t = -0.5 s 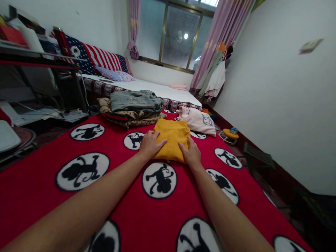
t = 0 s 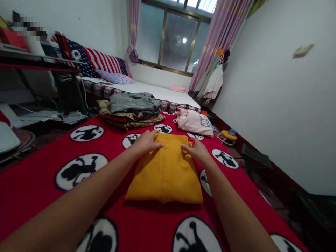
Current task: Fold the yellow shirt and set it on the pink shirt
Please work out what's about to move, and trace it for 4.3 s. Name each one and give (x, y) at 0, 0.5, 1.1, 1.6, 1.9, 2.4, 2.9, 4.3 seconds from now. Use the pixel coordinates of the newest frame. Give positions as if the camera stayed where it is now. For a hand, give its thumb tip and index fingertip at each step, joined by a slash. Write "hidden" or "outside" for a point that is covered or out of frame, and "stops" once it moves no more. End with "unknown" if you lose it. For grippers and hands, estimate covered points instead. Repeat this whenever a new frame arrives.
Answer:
yellow shirt: (166, 168) (173, 170) (168, 170) (167, 169) (168, 168) (168, 165) (161, 160) (194, 95)
left hand: (161, 144)/(158, 132) (178, 150)/(180, 142) (173, 151)/(172, 142) (173, 150)/(172, 141) (173, 149)/(172, 141) (157, 137)/(154, 136) (152, 138)/(151, 137) (148, 138)/(151, 136)
right hand: (182, 145)/(189, 140) (189, 143)/(189, 135) (171, 146)/(172, 139) (172, 145)/(171, 140) (173, 145)/(171, 142) (186, 141)/(185, 137) (160, 201)/(154, 165) (212, 89)/(210, 89)

